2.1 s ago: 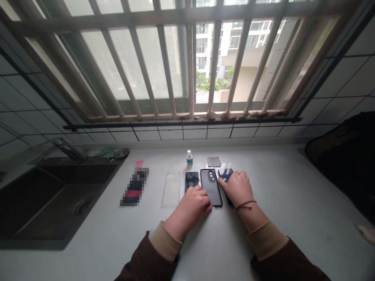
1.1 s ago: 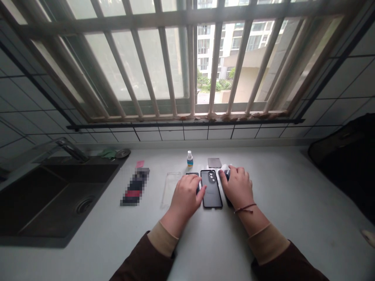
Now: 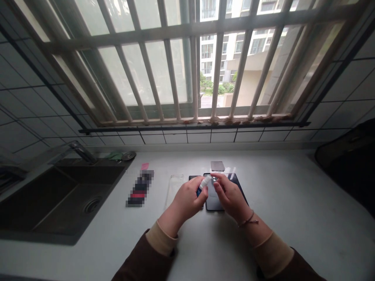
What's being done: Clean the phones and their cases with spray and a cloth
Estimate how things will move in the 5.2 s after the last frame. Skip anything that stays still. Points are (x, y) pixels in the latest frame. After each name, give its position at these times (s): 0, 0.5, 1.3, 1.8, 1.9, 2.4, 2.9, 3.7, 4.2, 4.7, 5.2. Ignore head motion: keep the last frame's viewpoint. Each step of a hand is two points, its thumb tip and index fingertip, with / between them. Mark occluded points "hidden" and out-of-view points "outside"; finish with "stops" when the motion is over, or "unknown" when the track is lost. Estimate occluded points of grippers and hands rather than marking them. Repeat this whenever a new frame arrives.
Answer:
small white spray bottle with blue label: (202, 187) (200, 195) (199, 196) (195, 187) (194, 186) (197, 190) (225, 165) (223, 162) (224, 181) (212, 203) (221, 200)
small clear bottle cap: (207, 179) (208, 192) hidden hidden hidden (253, 184) stops
grey cleaning cloth: (217, 165) (217, 165) (217, 165) (217, 165) (217, 165) (217, 165) (217, 165) (216, 166) (202, 178) (194, 194) (198, 187)
left hand: (209, 187)/(211, 184) (208, 197)/(203, 197) (209, 202)/(200, 207) (205, 190)/(201, 193) (204, 188)/(201, 190) (208, 196)/(204, 198) (212, 198)/(212, 194) (207, 189)/(206, 193) (193, 174)/(204, 179) (193, 174)/(203, 181) (197, 179)/(201, 181)
right hand: (215, 183)/(212, 176) (208, 194)/(206, 190) unknown

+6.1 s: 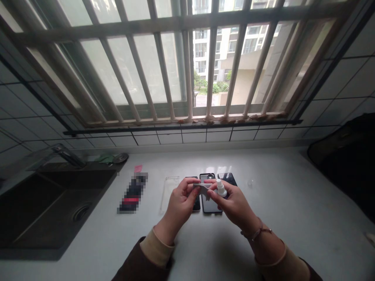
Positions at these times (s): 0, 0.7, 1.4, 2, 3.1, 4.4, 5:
small white spray bottle with blue label: (222, 191) (225, 189) (226, 193) (217, 186) (211, 191) (212, 189) (218, 182)
grey cleaning cloth: (203, 188) (205, 190) (199, 189) (198, 187) (197, 188) (198, 187) (194, 187)
left hand: (200, 189)/(200, 183) (200, 189)/(201, 188) (197, 181)/(199, 184) (193, 182)/(197, 177) (183, 176)/(202, 177) (184, 176)/(202, 177) (184, 176)/(197, 176)
right hand: (209, 192)/(210, 194) (212, 189)/(211, 190) (221, 177)/(219, 179) (210, 191)/(209, 173) (208, 194)/(202, 184) (207, 194)/(207, 175) (215, 179)/(214, 174)

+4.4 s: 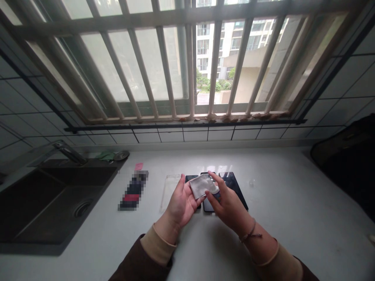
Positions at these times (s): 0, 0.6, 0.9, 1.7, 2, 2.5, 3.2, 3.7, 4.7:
small white spray bottle with blue label: (214, 188) (220, 181) (210, 162) (197, 160) stops
small clear bottle cap: (251, 183) (251, 183) (251, 183) (251, 183) (251, 183) (231, 174) (208, 163) stops
grey cleaning cloth: (199, 186) (195, 186) (194, 185) (194, 185) (194, 185) (194, 185) (190, 183) (193, 185) (203, 189)
left hand: (186, 174)/(203, 176) (185, 175)/(198, 175) (184, 175)/(196, 174) (184, 175)/(196, 174) (184, 175)/(196, 174) (184, 175)/(196, 175) (182, 174)/(192, 173) (184, 174)/(196, 174) (198, 182)/(205, 177)
right hand: (209, 193)/(209, 174) (216, 178)/(215, 173) (206, 163)/(207, 157) (195, 165)/(195, 157) (197, 166)/(198, 155) (250, 182)/(248, 179) (206, 165)/(206, 161) (210, 159)/(208, 158) (206, 187)/(202, 189)

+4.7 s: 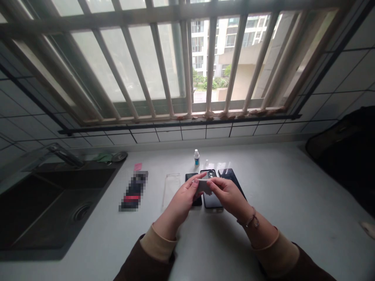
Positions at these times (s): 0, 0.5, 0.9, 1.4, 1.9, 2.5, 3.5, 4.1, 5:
grey cleaning cloth: (204, 186) (210, 181) (205, 189) (204, 194) (210, 186) (209, 184) (193, 203) (220, 174) (199, 190)
transparent phone case: (171, 191) (171, 191) (172, 191) (198, 183) (201, 190) (209, 202) (197, 190) (203, 195) (198, 190)
left hand: (199, 180)/(205, 175) (169, 181)/(162, 180) (161, 184)/(162, 183) (192, 176)/(194, 178) (192, 175)/(200, 170) (204, 183)/(219, 183) (189, 176)/(194, 171) (192, 176)/(204, 174) (192, 177)/(197, 172)
right hand: (207, 183)/(202, 187) (216, 176)/(211, 179) (210, 182)/(209, 190) (209, 185)/(200, 188) (218, 175)/(212, 180) (210, 183)/(202, 179) (197, 210)/(192, 213) (225, 170)/(218, 171) (200, 198)/(196, 202)

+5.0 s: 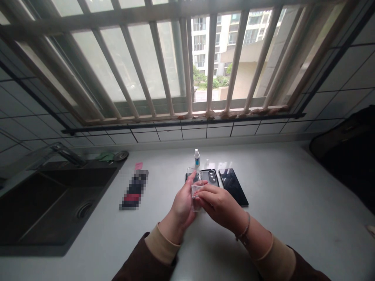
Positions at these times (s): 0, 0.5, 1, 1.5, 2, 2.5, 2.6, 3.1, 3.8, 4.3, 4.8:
grey cleaning cloth: (197, 190) (195, 203) (208, 178) (223, 173) (205, 183) (195, 200) (195, 201) (217, 177) (210, 181) (210, 176) (196, 188)
transparent phone case: (197, 190) (194, 187) (206, 199) (200, 197) (203, 198) (189, 186) (191, 186) (203, 199) (205, 208) (199, 202) (187, 188)
left hand: (191, 177)/(196, 171) (186, 174)/(195, 170) (200, 181)/(212, 179) (196, 180)/(204, 177) (199, 178)/(210, 180) (183, 174)/(192, 171) (183, 174)/(192, 171) (199, 181)/(212, 185) (207, 186)/(220, 193) (194, 180)/(204, 181) (175, 176)/(180, 173)
right hand: (199, 198)/(194, 202) (199, 197)/(196, 205) (212, 183)/(205, 180) (226, 170)/(220, 169) (207, 185)/(203, 188) (198, 204)/(201, 211) (199, 202)/(200, 209) (223, 171)/(218, 176) (218, 176)/(212, 175) (216, 176)/(211, 175) (204, 192)/(196, 190)

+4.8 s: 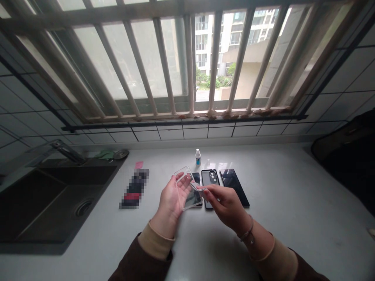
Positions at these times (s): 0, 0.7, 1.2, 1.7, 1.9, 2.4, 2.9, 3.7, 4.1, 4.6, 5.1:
grey cleaning cloth: (198, 188) (200, 193) (196, 197) (218, 177) (214, 185) (200, 186) (188, 213) (215, 187) stops
transparent phone case: (187, 188) (173, 182) (171, 183) (200, 208) (202, 214) (198, 216) (190, 204) (179, 188) (170, 190) stops
left hand: (176, 176)/(181, 173) (158, 173)/(172, 166) (164, 173)/(167, 171) (196, 177)/(216, 193) (205, 185)/(223, 202) (206, 185)/(216, 203) unknown
right hand: (206, 193)/(198, 191) (206, 184)/(201, 190) (203, 190)/(199, 196) (224, 173)/(219, 178) (219, 177)/(216, 183) (208, 192)/(201, 189) (199, 223)/(191, 224) (226, 184)/(219, 185) (225, 182)/(218, 185) stops

